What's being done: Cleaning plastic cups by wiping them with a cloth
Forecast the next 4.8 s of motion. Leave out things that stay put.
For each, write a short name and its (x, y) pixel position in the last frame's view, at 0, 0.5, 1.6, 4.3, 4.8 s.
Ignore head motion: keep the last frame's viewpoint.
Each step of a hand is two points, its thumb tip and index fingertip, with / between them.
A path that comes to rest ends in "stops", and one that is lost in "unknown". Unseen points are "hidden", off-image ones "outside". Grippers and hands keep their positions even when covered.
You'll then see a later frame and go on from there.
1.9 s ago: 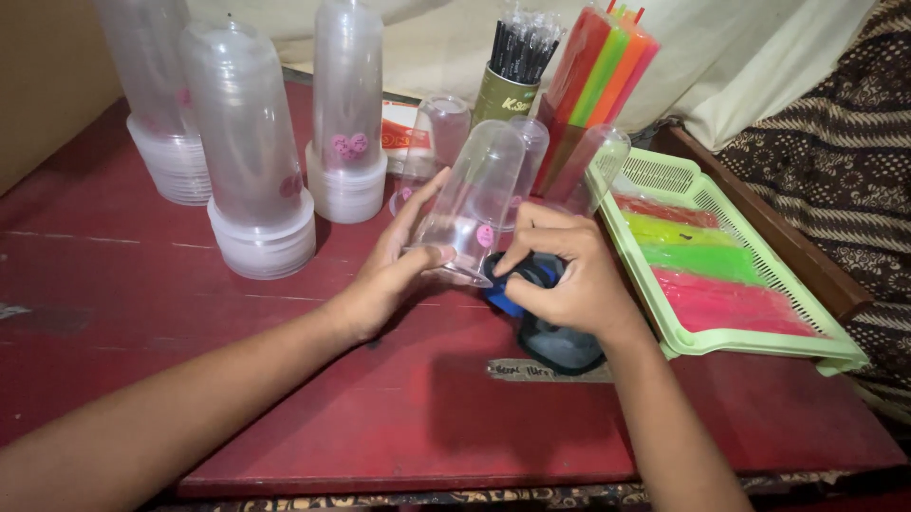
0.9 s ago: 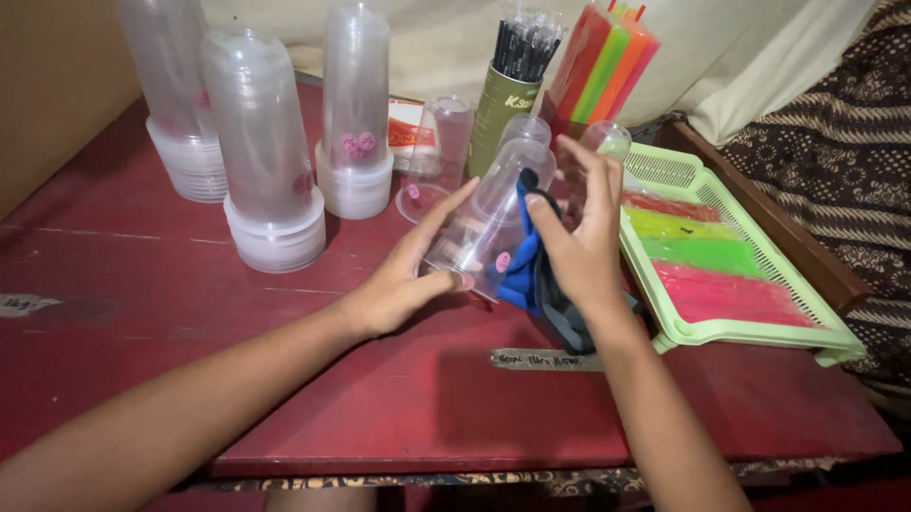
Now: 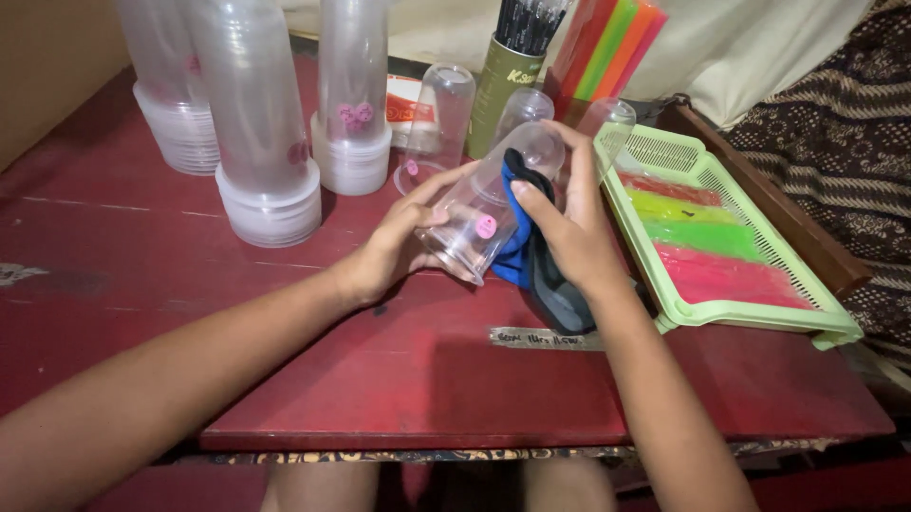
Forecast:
clear plastic cup with pink sticker: (492, 199) (482, 197) (487, 201) (516, 221) (522, 189)
blue and gray cloth: (539, 249) (527, 261) (526, 261) (548, 254) (554, 236)
left hand: (441, 217)/(477, 166) (422, 184)/(473, 171) (440, 203)/(472, 179) unknown
right hand: (514, 180)/(542, 118) (480, 225)/(541, 109) (498, 208)/(520, 131) (551, 185)/(543, 173) (579, 166)/(567, 146)

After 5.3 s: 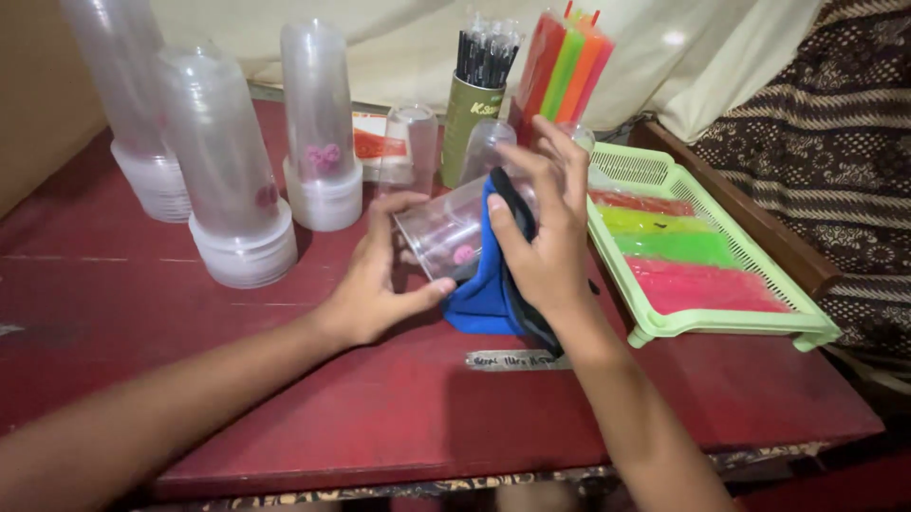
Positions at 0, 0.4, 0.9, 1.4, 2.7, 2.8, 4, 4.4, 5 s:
clear plastic cup with pink sticker: (465, 222) (453, 189) (434, 167) (441, 180) (438, 179) (439, 183) (446, 199) (459, 211) (439, 196)
blue and gray cloth: (498, 273) (484, 262) (475, 288) (480, 272) (471, 289) (473, 289) (503, 287) (514, 248) (484, 267)
left hand: (453, 280)/(418, 189) (452, 272)/(398, 181) (437, 256)/(375, 158) (440, 264)/(394, 169) (428, 244)/(387, 179) (428, 248)/(391, 184) (446, 281)/(408, 185) (447, 288)/(421, 194) (444, 275)/(400, 192)
right hand: (497, 193)/(507, 148) (475, 194)/(488, 189) (437, 244)/(422, 231) (472, 210)/(474, 181) (437, 244)/(402, 213) (446, 235)/(409, 204) (439, 246)/(406, 217) (532, 185)/(510, 139) (462, 216)/(446, 176)

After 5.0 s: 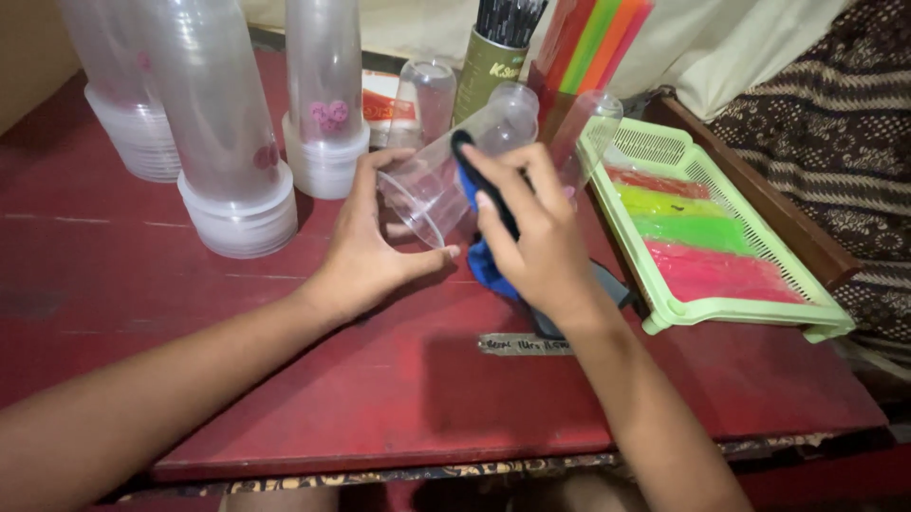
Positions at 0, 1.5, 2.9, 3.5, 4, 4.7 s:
clear plastic cup with pink sticker: (455, 168) (471, 177) (458, 151) (442, 144) (463, 154) (446, 143)
blue and gray cloth: (505, 249) (553, 234) (508, 284) (518, 288) (526, 284) (516, 286)
left hand: (458, 255)/(413, 162) (448, 264)/(421, 171) (400, 179)/(422, 163) (382, 165)/(413, 167) (393, 179)/(416, 180) (437, 214)/(433, 179)
right hand: (484, 192)/(469, 146) (562, 162)/(560, 125) (453, 245)/(420, 228) (466, 239)/(443, 231) (446, 254)/(450, 237) (459, 250)/(474, 249)

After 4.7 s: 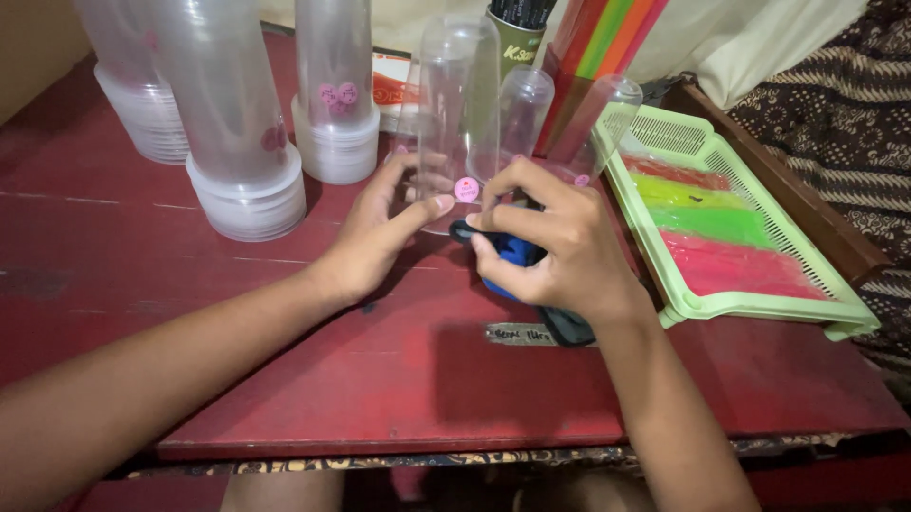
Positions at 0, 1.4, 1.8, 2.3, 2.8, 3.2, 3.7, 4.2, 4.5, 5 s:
clear plastic cup with pink sticker: (457, 125) (444, 125) (441, 116) (441, 117) (454, 118) (427, 116) (421, 112) (434, 123) (437, 142) (438, 138)
left hand: (447, 199)/(443, 163) (430, 175)/(432, 145) (427, 169)/(435, 143) (411, 161)/(435, 147) (422, 170)/(420, 142) (446, 183)/(425, 139) (429, 174)/(409, 127) (422, 183)/(425, 133) (460, 227)/(416, 134) (450, 200)/(410, 149)
right hand: (468, 236)/(484, 235) (479, 215)/(472, 214) (460, 233)/(468, 208) (464, 230)/(467, 208) (474, 216)/(486, 208) (456, 239)/(468, 217) (475, 216)/(467, 207) (495, 210)/(484, 207) (479, 226)/(477, 215) (485, 221)/(477, 222)

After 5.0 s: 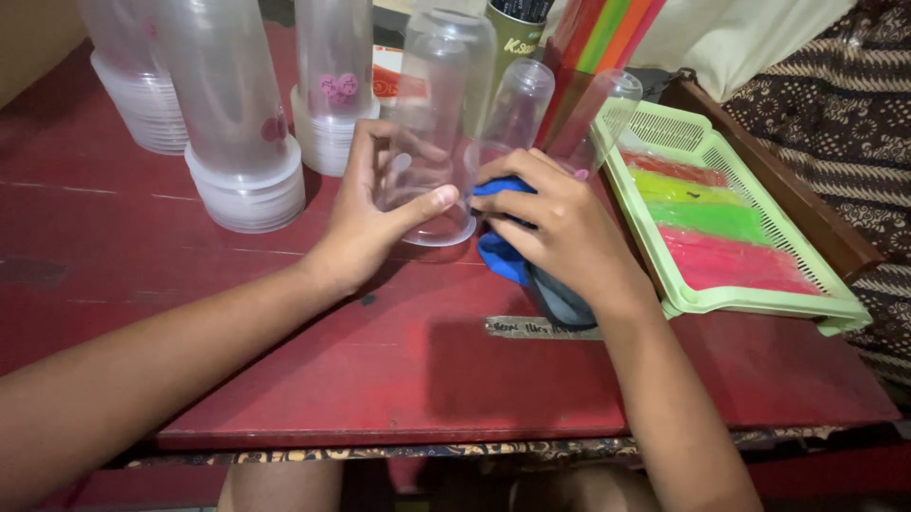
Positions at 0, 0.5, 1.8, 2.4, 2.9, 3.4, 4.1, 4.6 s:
clear plastic cup with pink sticker: (438, 129) (470, 146) (458, 151) (428, 126) (452, 158) (470, 186) (451, 156) (460, 171)
blue and gray cloth: (528, 257) (535, 260) (537, 223) (528, 264) (526, 244) (549, 216) (522, 267) (522, 266)
left hand: (450, 192)/(411, 140) (468, 213)/(455, 153) (425, 189)/(444, 135) (401, 154)/(410, 119) (408, 164)/(442, 145) (414, 183)/(472, 172) (406, 173)/(442, 149) (419, 174)/(454, 166)
right hand: (485, 214)/(478, 214) (482, 210)/(481, 211) (528, 139)/(540, 125) (488, 215)/(462, 204) (502, 177)/(482, 161) (566, 139)/(558, 111) (483, 212)/(455, 191) (467, 214)/(447, 194)

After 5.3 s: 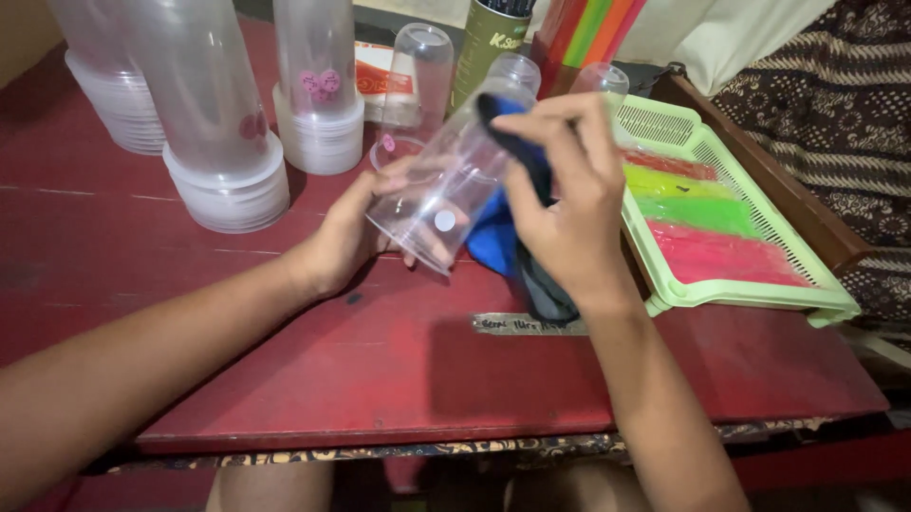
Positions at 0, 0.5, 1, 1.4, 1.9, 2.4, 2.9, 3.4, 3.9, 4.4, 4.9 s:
clear plastic cup with pink sticker: (453, 176) (433, 146) (425, 150) (441, 157) (462, 164) (474, 193) (462, 163) (459, 164) (441, 131) (466, 163) (469, 177)
blue and gray cloth: (521, 220) (515, 271) (517, 283) (507, 272) (506, 260) (528, 221) (506, 247) (510, 271) (518, 277) (510, 269) (521, 239)
left hand: (401, 179)/(457, 164) (381, 158)/(430, 141) (364, 146)/(429, 148) (396, 169)/(416, 140) (420, 201)/(434, 140) (444, 221)/(464, 161) (430, 204)/(434, 124) (419, 200)/(428, 131) (414, 180)/(409, 110) (440, 246)/(444, 123) (463, 261)/(460, 145)
right hand: (516, 152)/(498, 123) (460, 239)/(432, 212) (452, 243)/(438, 238) (453, 233)/(440, 220) (473, 180)/(449, 174) (558, 136)/(539, 108) (490, 176)/(464, 158) (447, 238)/(436, 221) (469, 226)/(460, 212) (459, 215)/(445, 201) (512, 153)/(499, 131)

